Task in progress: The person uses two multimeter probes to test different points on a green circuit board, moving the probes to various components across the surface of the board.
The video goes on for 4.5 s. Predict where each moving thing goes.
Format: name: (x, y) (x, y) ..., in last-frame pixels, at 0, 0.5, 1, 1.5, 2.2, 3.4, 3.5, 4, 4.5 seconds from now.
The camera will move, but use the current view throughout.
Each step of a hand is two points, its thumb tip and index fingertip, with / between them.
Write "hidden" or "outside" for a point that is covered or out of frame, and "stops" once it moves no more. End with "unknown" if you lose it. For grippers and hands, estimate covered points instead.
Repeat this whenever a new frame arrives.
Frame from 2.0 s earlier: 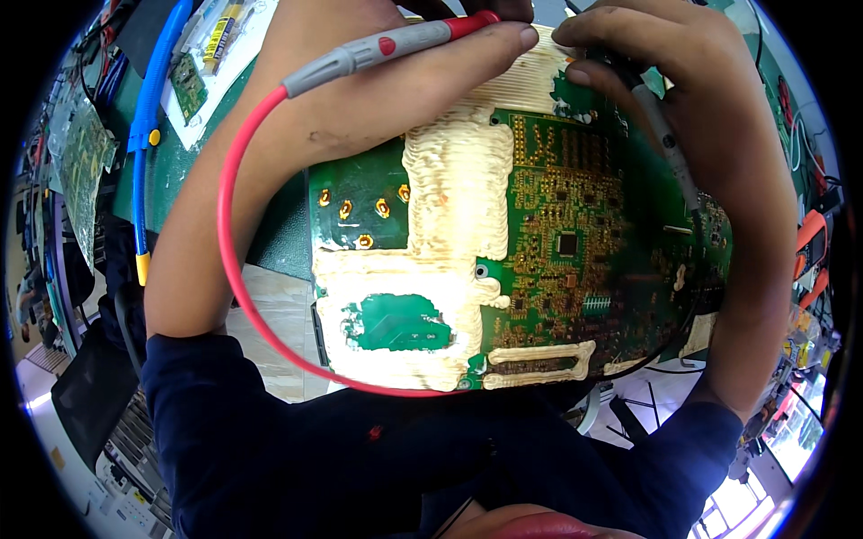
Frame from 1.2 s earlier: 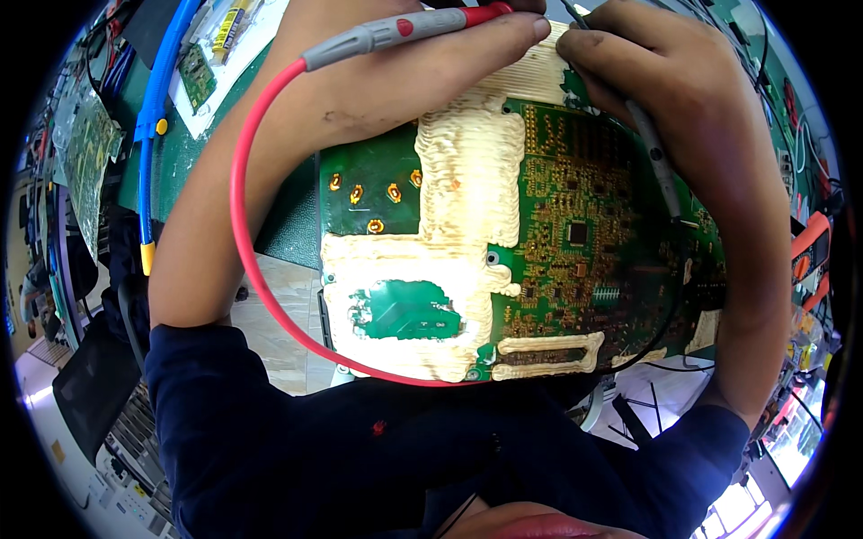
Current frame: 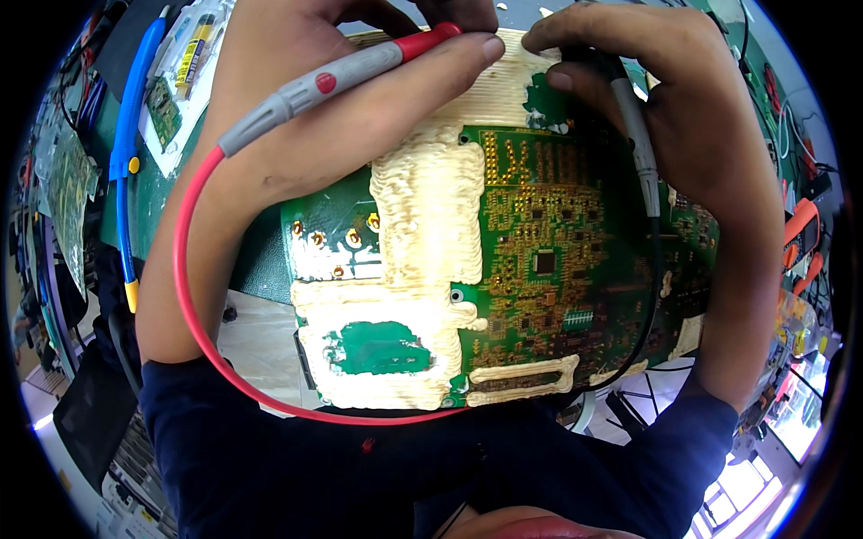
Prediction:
red multimeter probe: (330, 81) (342, 70) (338, 70) (348, 86) (329, 122) (341, 120) (341, 120) (347, 131) (358, 154)
black multimeter probe: (628, 105) (626, 104) (621, 117) (688, 79) (722, 109) (653, 225) (646, 237) (614, 308) (599, 316)
left hand: (476, 48)/(470, 28) (488, 45)/(483, 21) (486, 45)/(482, 24) (481, 80)/(471, 50) (443, 96)/(434, 83) (501, 93)/(443, 75) (496, 93)/(444, 73) (488, 103)/(444, 81) (481, 113)/(464, 85)
right hand: (567, 85)/(550, 42) (563, 87)/(556, 48) (564, 83)/(557, 58) outside (616, 63)/(594, 59) (600, 155)/(592, 129) (591, 155)/(581, 129) (564, 192)/(564, 142) (549, 187)/(549, 147)

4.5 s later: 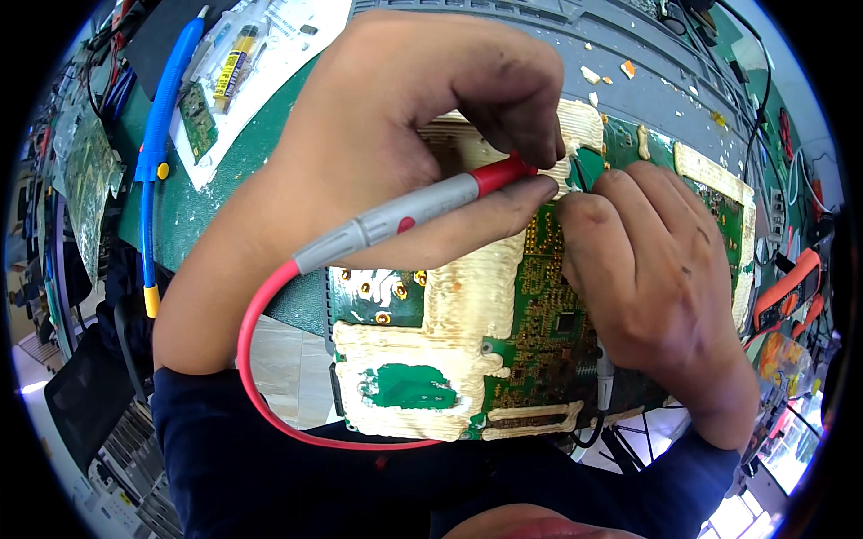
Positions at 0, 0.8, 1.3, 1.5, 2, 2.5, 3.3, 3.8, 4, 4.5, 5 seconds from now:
red multimeter probe: (411, 214) (424, 235) (421, 206) (422, 184) (434, 222) (420, 168) (389, 171) (399, 195) (405, 190) (392, 133) (348, 79)
black multimeter probe: (605, 371) (594, 371) (607, 347) (630, 290) (636, 286) (667, 265) (652, 273) (648, 273) (652, 270) (663, 267) (661, 265)
left hand: (525, 186)/(517, 163) (515, 201)/(521, 181) (521, 182)/(526, 171) (513, 172)/(529, 159) (528, 187)/(537, 163) (525, 166)/(534, 147) (503, 167)/(514, 150) (508, 172)/(516, 158) (536, 174)/(522, 159) (535, 160)/(507, 150) (516, 82)/(494, 68)
right hand: (574, 252)/(579, 219) (576, 252)/(570, 215) (580, 240)/(576, 214) (594, 222)/(602, 170) (604, 190)/(578, 98) (615, 180)/(578, 109) (608, 183)/(573, 108) (609, 180)/(575, 107) (606, 183)/(573, 110) (605, 184)/(591, 140) (603, 176)/(590, 145)

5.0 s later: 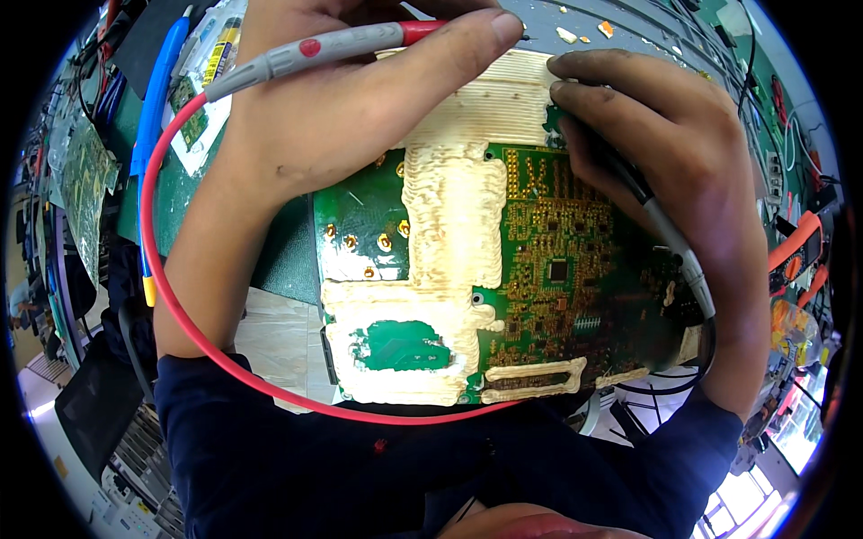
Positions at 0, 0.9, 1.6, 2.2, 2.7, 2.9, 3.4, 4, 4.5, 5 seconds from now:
red multimeter probe: (321, 47) (325, 49) (314, 26) (240, 51) (239, 51) (239, 51) (239, 52) hidden hidden (227, 42)
black multimeter probe: (653, 209) (711, 165) (656, 155) (620, 182) (621, 186) (622, 184) (641, 172) (634, 180) (629, 181) (654, 158)
left hand: (480, 35)/(458, 24) (480, 36)/(468, 25) (475, 12)/outside (487, 9)/(472, 0) (487, 5)/outside (487, 5)/outside (488, 8)/outside (483, 2)/outside outside outside
right hand: (584, 124)/(564, 91) (593, 106)/(577, 75) (570, 100)/(548, 64) (577, 109)/(570, 93) (564, 99)/(569, 91) (571, 105)/(569, 92) (572, 94)/(558, 64) (587, 95)/(555, 62) (571, 99)/(568, 76) (567, 87)/(566, 58)

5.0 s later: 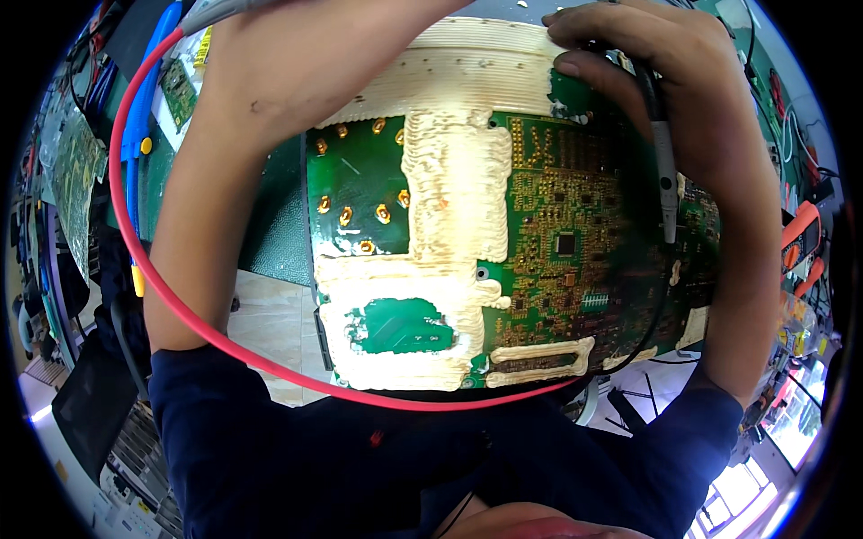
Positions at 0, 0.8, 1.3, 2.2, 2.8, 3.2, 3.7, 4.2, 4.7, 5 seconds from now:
red multimeter probe: (222, 8) (209, 10) outside (339, 62) (335, 74) (342, 89) (428, 154) (405, 251) (334, 79) (307, 27)
black multimeter probe: (661, 132) (639, 156) (661, 131) (663, 119) (662, 126) (657, 124) (637, 126) (633, 124) (637, 121) (620, 118)
left hand: outside outside (485, 3)/outside (464, 68)/(482, 48) (460, 81)/(484, 52) (469, 94)/(497, 70) (509, 187)/(513, 65) (485, 163)/(515, 97) (475, 56)/(486, 72) (457, 14)/(486, 53)
right hand: (572, 59)/(571, 31) (580, 68)/(592, 62) (580, 51)/(578, 39) (566, 46)/(564, 31) (580, 64)/(566, 31) (580, 72)/(567, 27) (591, 82)/(568, 55) (611, 102)/(613, 106) (597, 98)/(613, 105) (568, 69)/(580, 62)

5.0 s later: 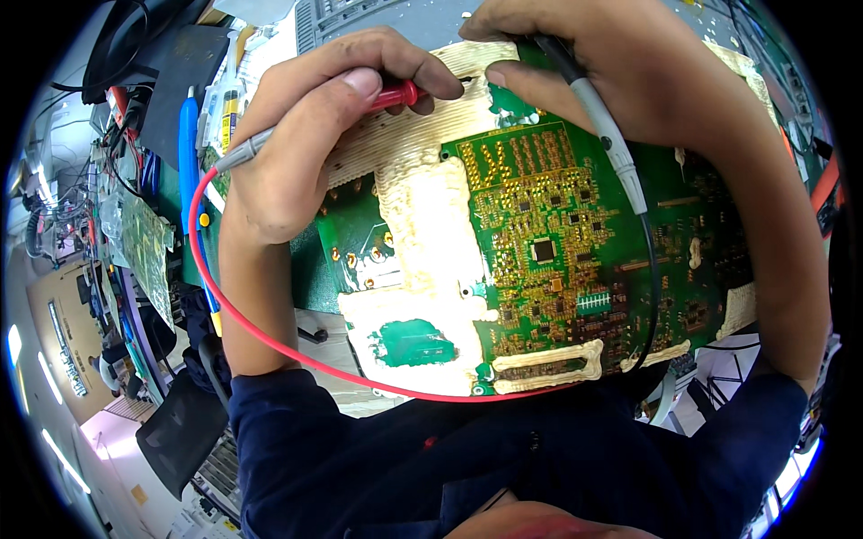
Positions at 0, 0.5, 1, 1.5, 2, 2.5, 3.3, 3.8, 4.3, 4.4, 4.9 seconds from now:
red multimeter probe: (267, 140) (289, 111) (296, 96) (295, 99) (271, 100) (284, 83) (282, 82) (269, 86) hidden hidden hidden
black multimeter probe: (589, 97) (598, 114) (602, 125) (602, 109) (593, 117) (597, 125) (606, 95) (595, 89) (598, 122) (604, 126) (604, 129)
left hand: (360, 87)/(429, 89) (328, 73)/(389, 64) (324, 57)/(389, 56) (324, 70)/(387, 62) (309, 60)/(374, 54) (287, 52)/(359, 45) (274, 54)/(347, 39) (272, 50)/(349, 38) (268, 36)/(354, 24) (266, 32)/(354, 19) (246, 33)/(341, 9)
right hand: (514, 70)/(530, 55) (505, 80)/(527, 52) (534, 67)/(533, 51) (497, 78)/(526, 49) (510, 69)/(531, 49) (520, 69)/(524, 50) (493, 77)/(505, 42) (500, 79)/(521, 42) (546, 58)/(544, 48) (543, 61)/(542, 49) (532, 68)/(540, 60)

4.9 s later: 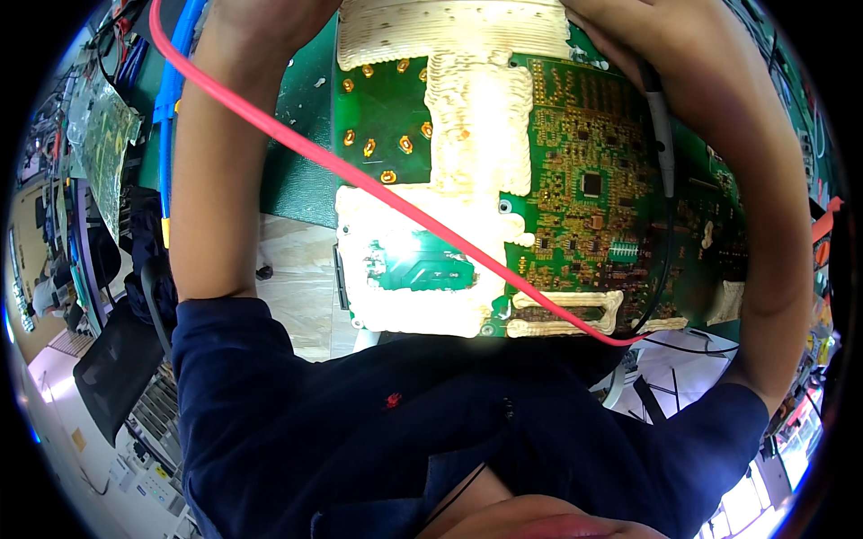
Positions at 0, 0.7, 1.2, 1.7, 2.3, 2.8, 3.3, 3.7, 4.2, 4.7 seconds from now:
red multimeter probe: hidden hidden hidden hidden hidden outside outside (407, 73) (434, 185) (447, 200)
black multimeter probe: (658, 105) (661, 103) (662, 102) (666, 102) (655, 105) (681, 75) (761, 74) (759, 72) (672, 64) (664, 73)
left hand: outside outside outside outside outside outside outside (472, 36)/(523, 26) (496, 83)/(555, 53) (495, 98)/(550, 59)
right hand: (610, 30)/(620, 27) (613, 29)/(638, 46) (605, 26)/(604, 12) (605, 26)/(598, 2) (604, 23)/(602, 8) outside outside outside (601, 29)/outside (599, 33)/outside

